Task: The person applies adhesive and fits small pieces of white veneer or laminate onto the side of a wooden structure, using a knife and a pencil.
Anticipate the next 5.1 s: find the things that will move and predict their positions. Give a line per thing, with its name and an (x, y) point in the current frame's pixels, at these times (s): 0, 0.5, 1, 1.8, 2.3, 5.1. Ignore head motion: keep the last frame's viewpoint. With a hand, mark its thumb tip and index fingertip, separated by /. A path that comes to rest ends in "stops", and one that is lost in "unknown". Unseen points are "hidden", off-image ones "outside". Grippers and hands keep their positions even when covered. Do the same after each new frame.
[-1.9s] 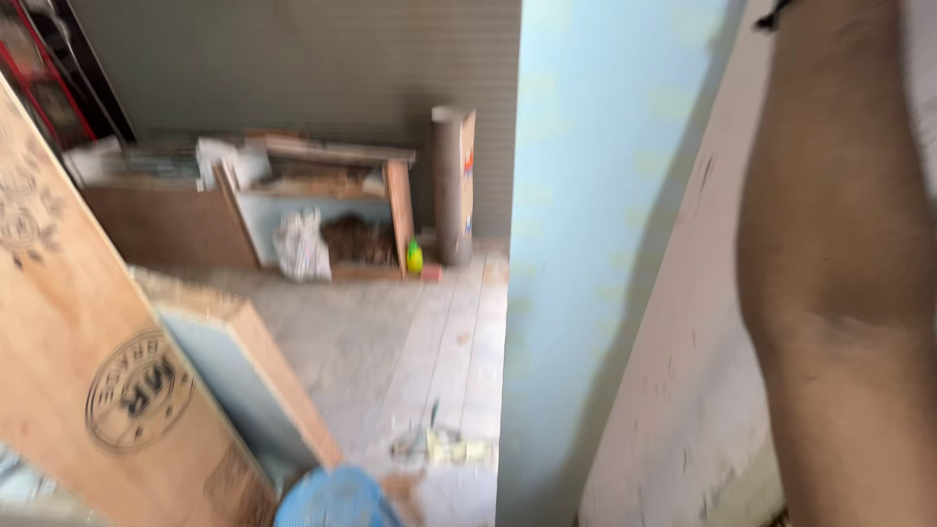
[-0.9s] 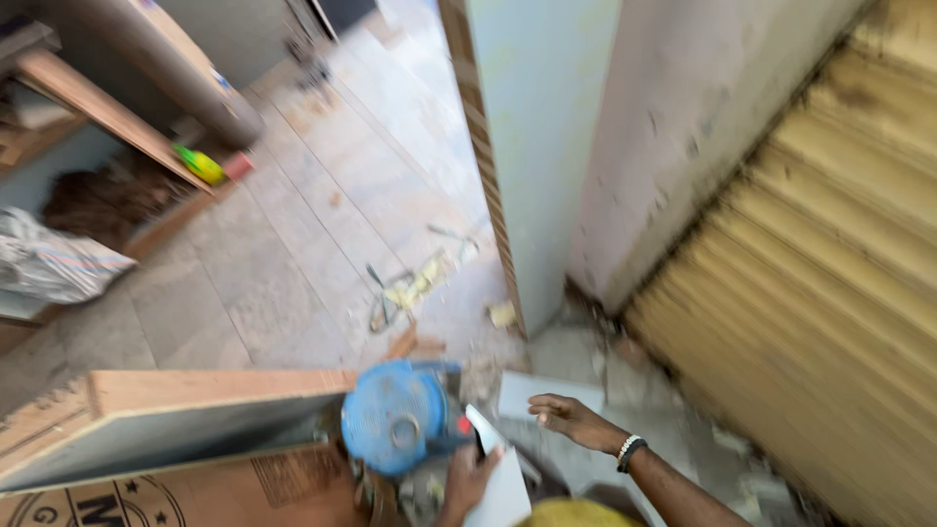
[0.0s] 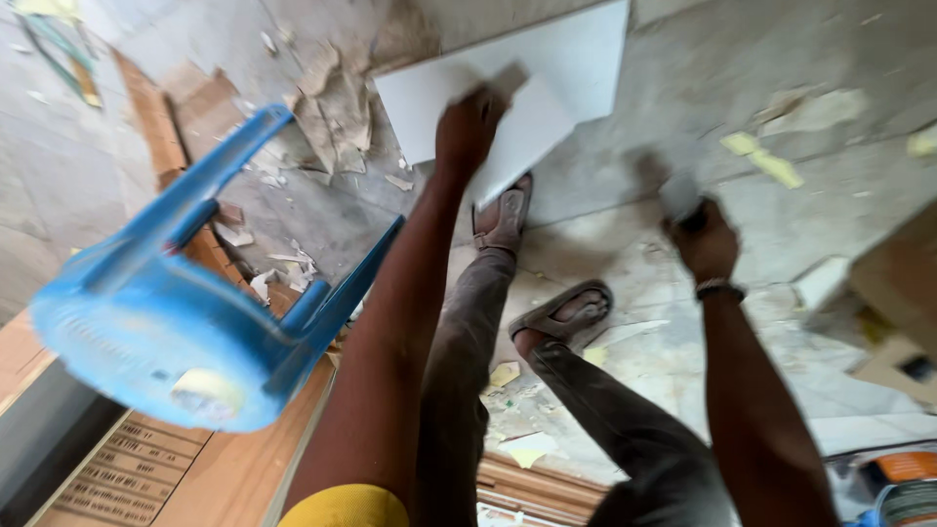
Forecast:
small white laminate piece: (524, 135) (541, 28) outside (549, 0) outside outside
metal hand plane with red knob: (682, 201) (698, 107) (718, 90) (716, 129) stops
left hand: (519, 92)/(507, 96) (519, 10)/(516, 3) (501, 27)/(494, 16) (494, 0)/outside outside outside
right hand: (657, 214)/(690, 196) (682, 134)/(715, 99) (702, 104)/(738, 64) (600, 39)/(596, 31) (558, 45)/(586, 1) unknown

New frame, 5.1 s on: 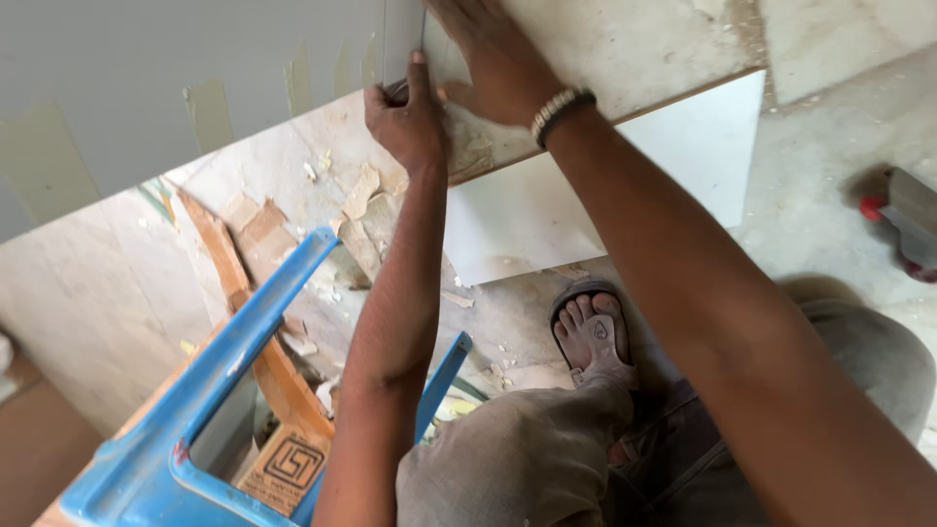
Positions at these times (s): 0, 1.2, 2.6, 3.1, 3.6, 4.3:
small white laminate piece: (403, 38) (399, 37) (656, 73) (617, 106) (648, 120) (713, 157)
large white laminated board: (603, 183) (603, 183) (603, 183) (590, 189) (570, 181) (577, 188)
left hand: (413, 51)/(405, 77) (419, 44)/(410, 76) (608, 153)/(586, 153) (571, 200)/(571, 199) (554, 204)/(495, 124) (558, 191)/(503, 110)

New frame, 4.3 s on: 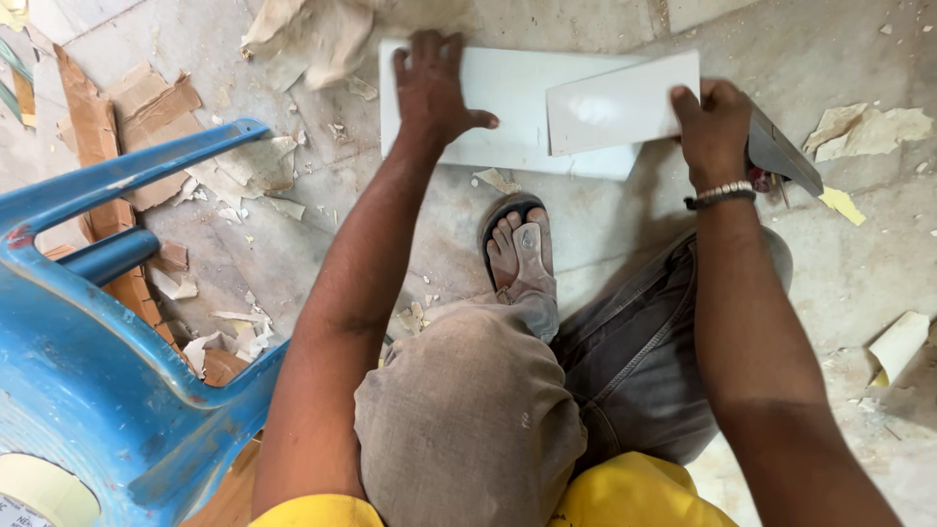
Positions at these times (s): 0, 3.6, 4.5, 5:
small white laminate piece: (622, 104) outside outside outside
large white laminated board: (515, 110) outside stops
left hand: (494, 127)/(454, 37) (423, 25)/(401, 62) outside outside
right hand: (670, 85)/(678, 87) outside outside unknown

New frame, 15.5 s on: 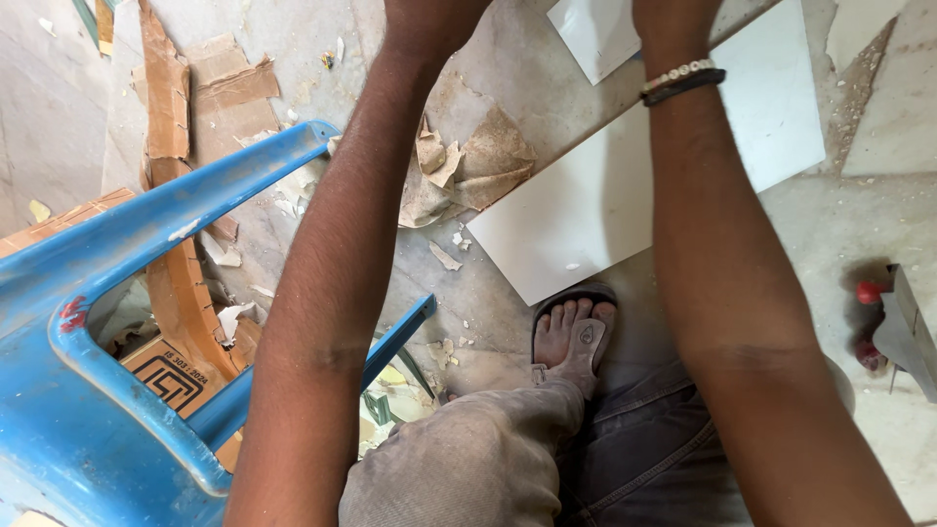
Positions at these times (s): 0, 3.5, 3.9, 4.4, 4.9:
orange and white pencil: hidden hidden hidden (700, 204) (671, 211)

